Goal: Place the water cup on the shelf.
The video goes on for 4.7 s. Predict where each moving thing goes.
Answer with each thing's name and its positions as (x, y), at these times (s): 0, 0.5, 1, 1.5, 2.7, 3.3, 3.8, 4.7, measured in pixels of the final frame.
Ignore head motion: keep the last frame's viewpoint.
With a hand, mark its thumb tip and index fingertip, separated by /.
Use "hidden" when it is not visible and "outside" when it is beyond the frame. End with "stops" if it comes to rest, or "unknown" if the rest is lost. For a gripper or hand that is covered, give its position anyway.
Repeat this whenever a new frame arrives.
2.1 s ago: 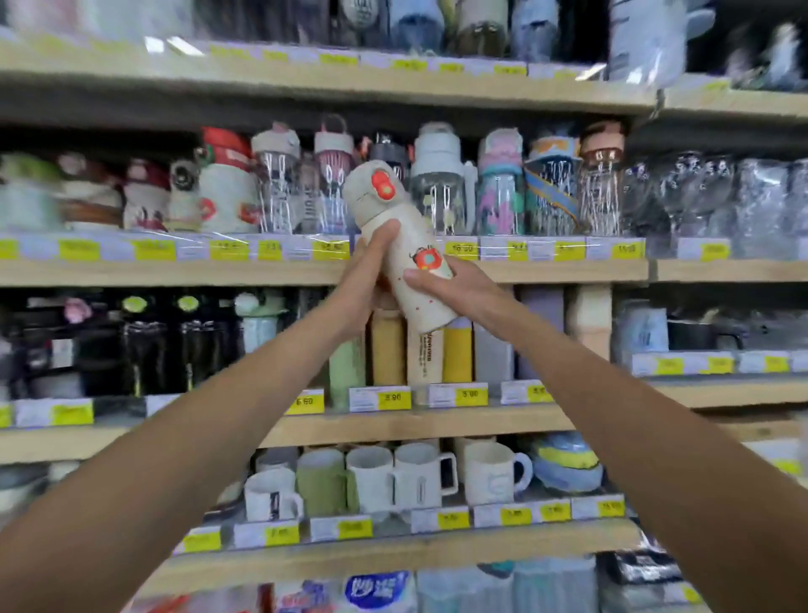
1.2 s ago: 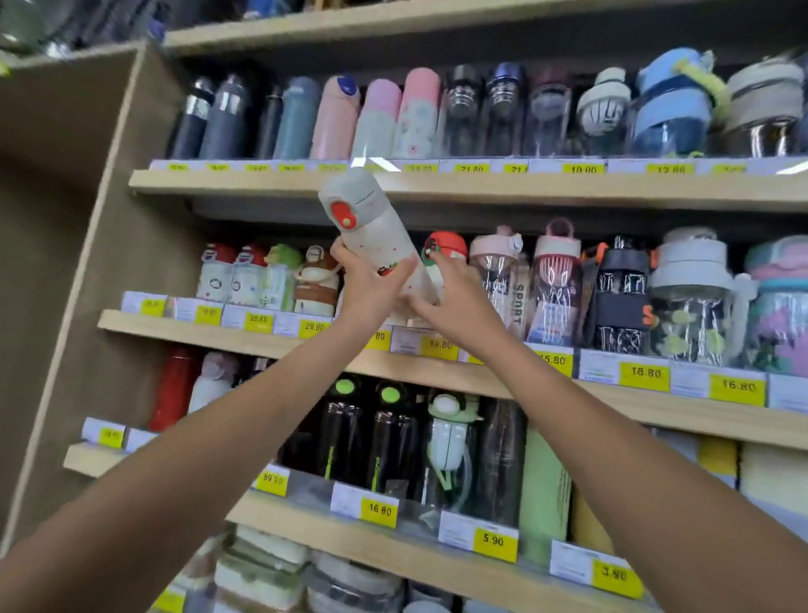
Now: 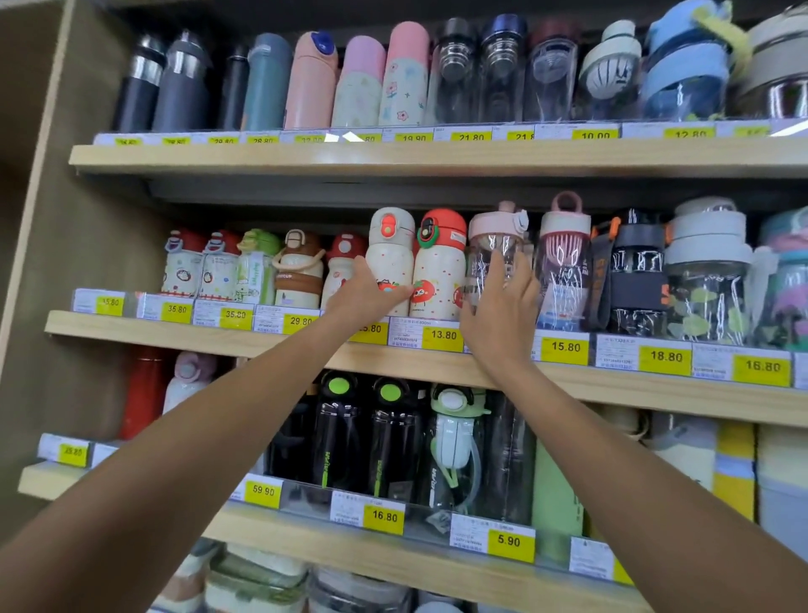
left hand: (415, 286)/(366, 265) (493, 338)/(459, 304) outside unknown
right hand: (472, 299)/(499, 253) (541, 327)/(534, 310) outside unknown

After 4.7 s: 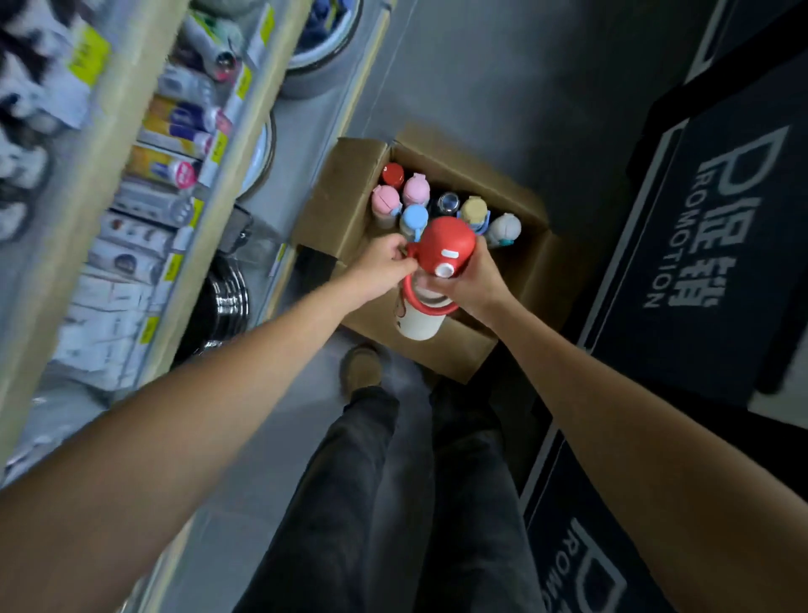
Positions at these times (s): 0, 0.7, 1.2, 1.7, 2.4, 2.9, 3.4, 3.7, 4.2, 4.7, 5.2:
red-lidded rabbit bottle: (433, 278) outside hidden hidden hidden hidden hidden hidden hidden hidden hidden
left hand: (419, 264)/(422, 261) outside unknown
right hand: (415, 284)/(451, 237) outside/(43, 469) unknown

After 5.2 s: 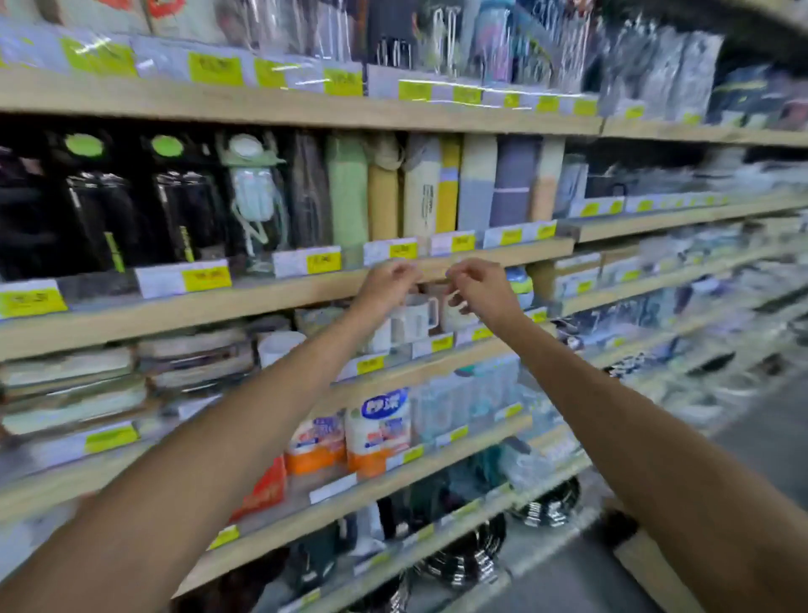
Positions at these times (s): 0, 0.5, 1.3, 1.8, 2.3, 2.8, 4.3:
bottle with blue cup lid: (705, 557) (705, 557) (705, 557) (705, 557) (705, 557) (705, 557) (745, 505)
left hand: (416, 268)/(424, 274) (599, 355)/(602, 354) (778, 383)/(773, 383) outside (781, 459)/(779, 461) (728, 526)/(716, 521) (755, 488)/(737, 485)
right hand: (459, 284)/(448, 283) (629, 368)/(622, 374) (791, 402)/(779, 403) outside (799, 471)/(791, 481) (748, 539)/(743, 537) (744, 504)/(743, 489)

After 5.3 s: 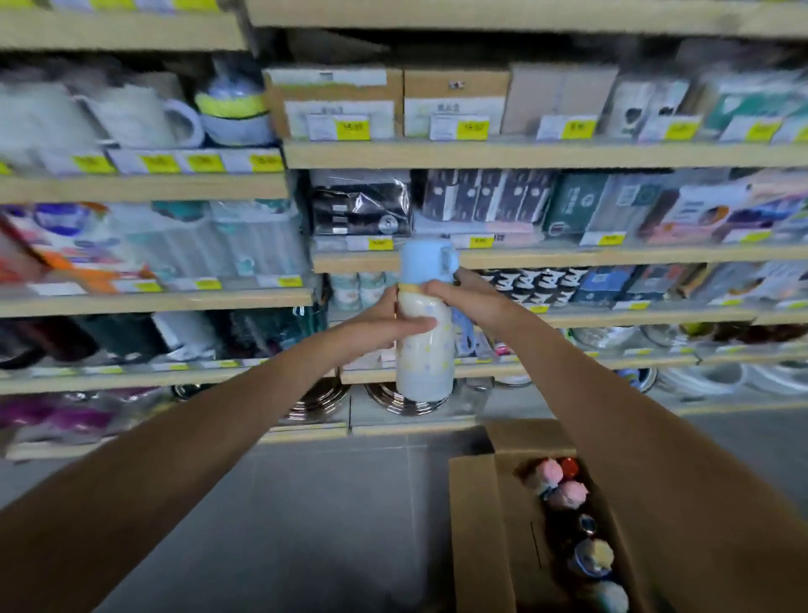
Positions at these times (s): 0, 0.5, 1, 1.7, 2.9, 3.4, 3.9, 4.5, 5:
bottle with blue cup lid: (425, 320) (118, 228) outside outside outside outside outside outside outside
left hand: (433, 320)/(420, 292) (132, 200)/(96, 164) outside outside outside outside outside outside outside
right hand: (419, 288)/(420, 276) (7, 146)/(79, 139) outside outside outside outside outside outside outside

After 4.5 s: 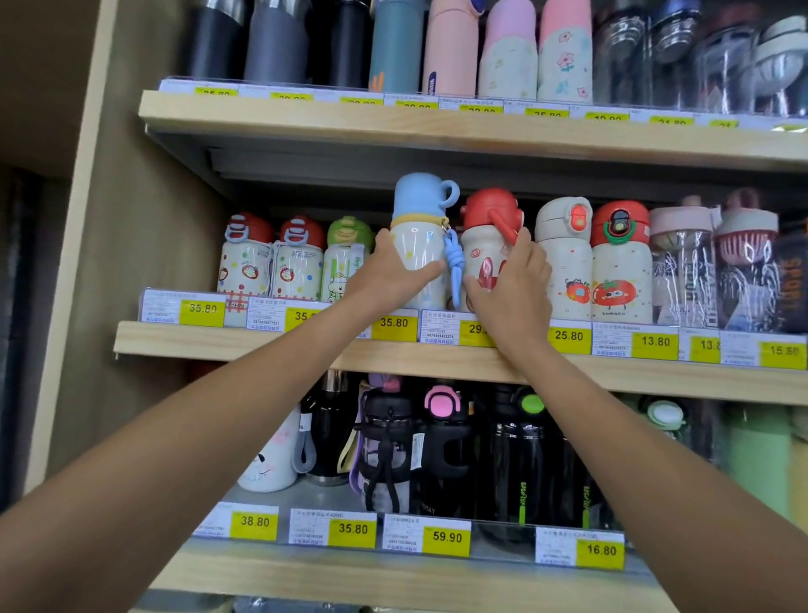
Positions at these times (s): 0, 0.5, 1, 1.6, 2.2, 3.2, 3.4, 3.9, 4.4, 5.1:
left hand: (440, 260)/(389, 233) (444, 279)/(404, 234) (752, 419)/(744, 384) outside unknown
right hand: (469, 273)/(527, 225) (484, 280)/(523, 227) outside/(806, 413) outside unknown

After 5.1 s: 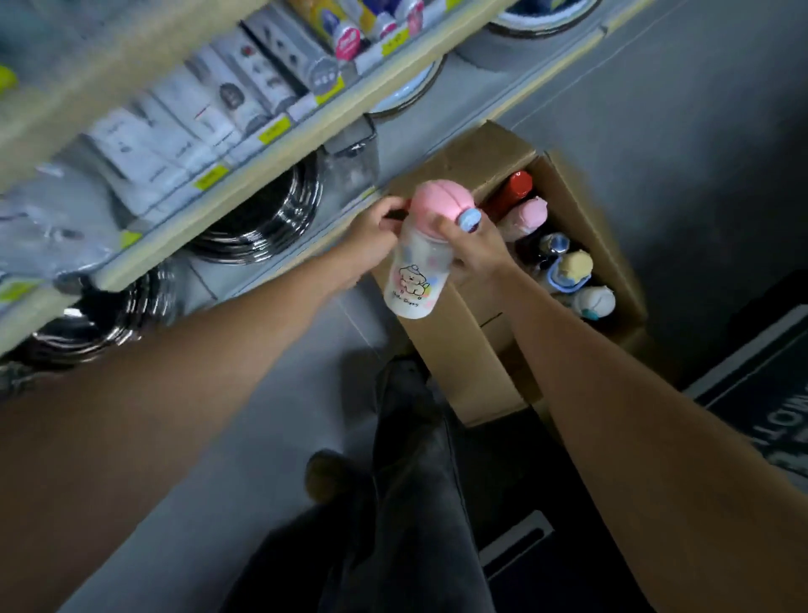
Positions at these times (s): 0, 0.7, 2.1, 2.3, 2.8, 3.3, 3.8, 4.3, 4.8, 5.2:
pink-lidded cartoon bottle with blue button: (427, 249) outside hidden hidden hidden hidden hidden hidden hidden hidden

